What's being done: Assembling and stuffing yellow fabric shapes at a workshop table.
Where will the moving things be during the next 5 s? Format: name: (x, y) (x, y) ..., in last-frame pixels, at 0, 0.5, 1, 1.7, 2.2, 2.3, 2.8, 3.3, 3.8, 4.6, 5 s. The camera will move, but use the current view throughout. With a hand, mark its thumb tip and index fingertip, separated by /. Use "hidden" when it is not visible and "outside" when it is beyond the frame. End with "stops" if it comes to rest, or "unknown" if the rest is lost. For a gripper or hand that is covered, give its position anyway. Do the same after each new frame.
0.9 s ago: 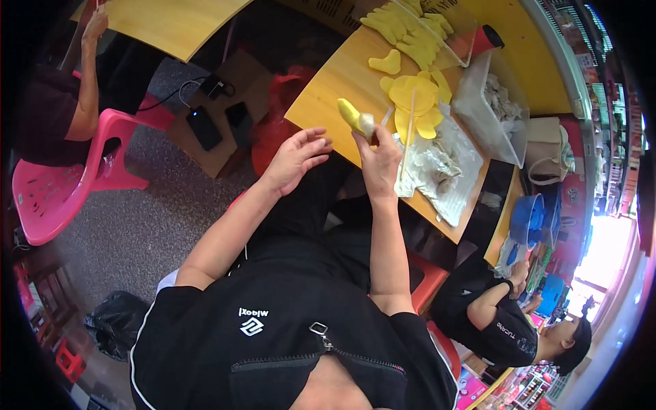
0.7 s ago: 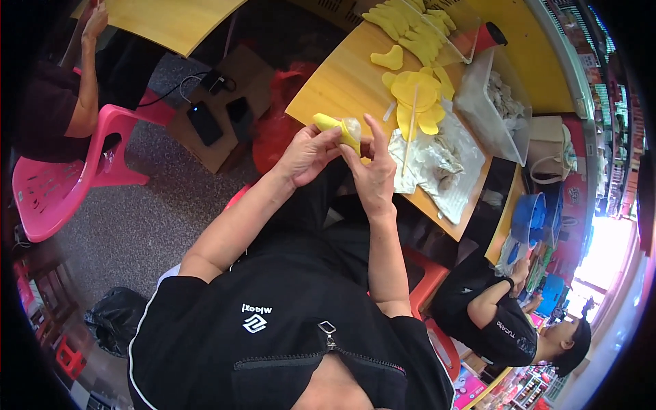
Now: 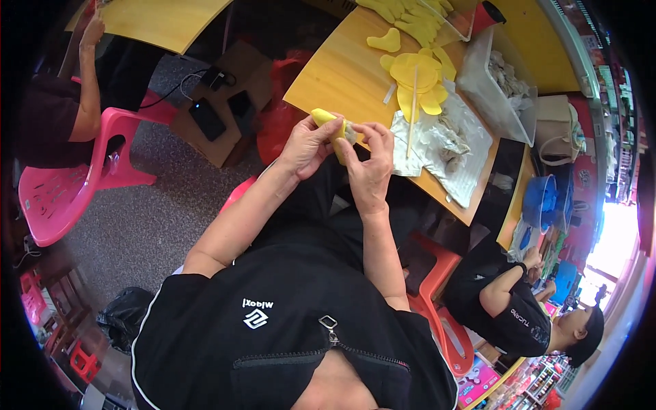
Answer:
yellow stuffed fabric shape: (334, 127) (337, 127) (335, 133) (339, 135) (347, 136) (347, 136) (353, 147) (346, 163) (359, 157) (353, 161) (349, 163)
left hand: (334, 120)/(340, 116) (338, 126)/(344, 119) (334, 128)/(339, 119) (343, 134)/(348, 127) (356, 139)/(359, 132) (357, 140)/(361, 129) (353, 147)/(358, 135) (350, 142)/(360, 149) (353, 161)/(357, 148) (353, 169)/(357, 157) (347, 171)/(352, 158)
right hand: (342, 142)/(356, 129) (342, 144)/(350, 135) (348, 148)/(356, 140) (344, 153)/(351, 146) (356, 150)/(358, 146) (358, 151)/(356, 149) (357, 155)/(359, 156) (364, 168)/(372, 148) (369, 173)/(374, 160) (362, 175)/(370, 173) (358, 174)/(362, 166)

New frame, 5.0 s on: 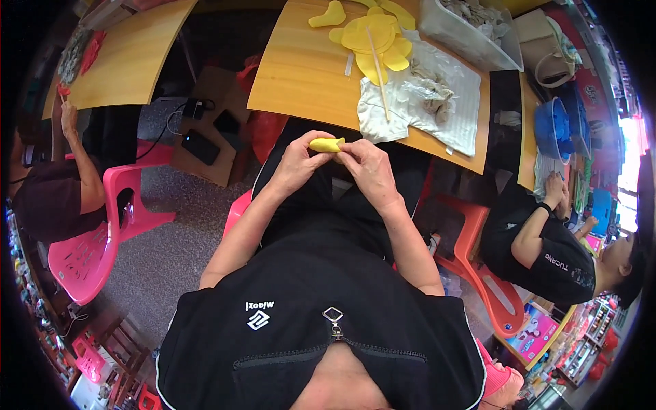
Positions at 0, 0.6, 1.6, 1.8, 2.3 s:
yellow stuffed fabric shape: (330, 146) (335, 150) (349, 146) (336, 44) hidden
left hand: (332, 153)/(333, 139) (332, 152)/(335, 143) (337, 141)/(341, 132) (312, 39)/(320, 33) outside
right hand: (341, 153)/(344, 144) (348, 148)/(352, 146) (348, 155)/(355, 136) (379, 176)/(384, 164) (387, 196)/(387, 190)

